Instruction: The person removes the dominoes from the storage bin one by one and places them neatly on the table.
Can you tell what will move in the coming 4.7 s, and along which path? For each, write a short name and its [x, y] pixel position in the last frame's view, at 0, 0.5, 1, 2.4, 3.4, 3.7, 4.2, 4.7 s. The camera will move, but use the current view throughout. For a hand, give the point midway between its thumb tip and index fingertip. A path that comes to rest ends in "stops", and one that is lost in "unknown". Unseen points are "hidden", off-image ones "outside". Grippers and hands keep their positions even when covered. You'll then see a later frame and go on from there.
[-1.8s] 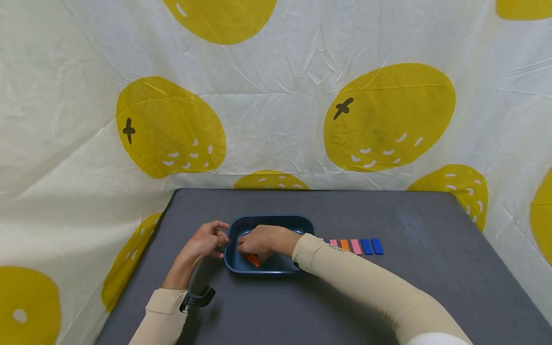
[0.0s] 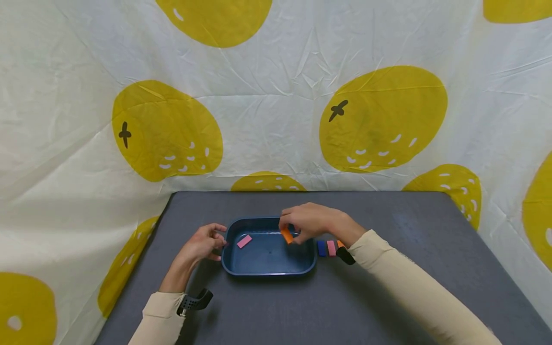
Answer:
orange domino: [287, 236] [304, 228] [322, 225] [375, 236] [385, 246] stops
right hand: [294, 239] [310, 232] [327, 229] [382, 239] [386, 240] [364, 232] [329, 224] [301, 225]

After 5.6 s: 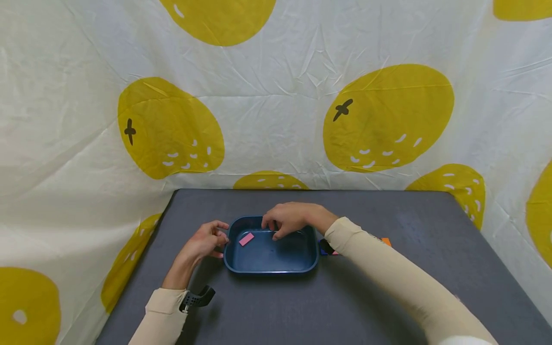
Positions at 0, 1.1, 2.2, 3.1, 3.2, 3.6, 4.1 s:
pink domino: [247, 239] [247, 239] [256, 247] [276, 237] [279, 236] [293, 232] [314, 228]
right hand: [273, 235] [254, 244] [263, 249] [282, 241] [285, 240] [299, 235] [320, 232]

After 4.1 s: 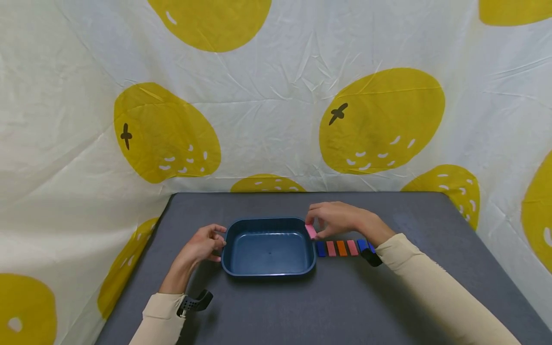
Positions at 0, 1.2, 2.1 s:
pink domino: [310, 231] [370, 242] [393, 246]
right hand: [317, 235] [377, 243] [398, 248]

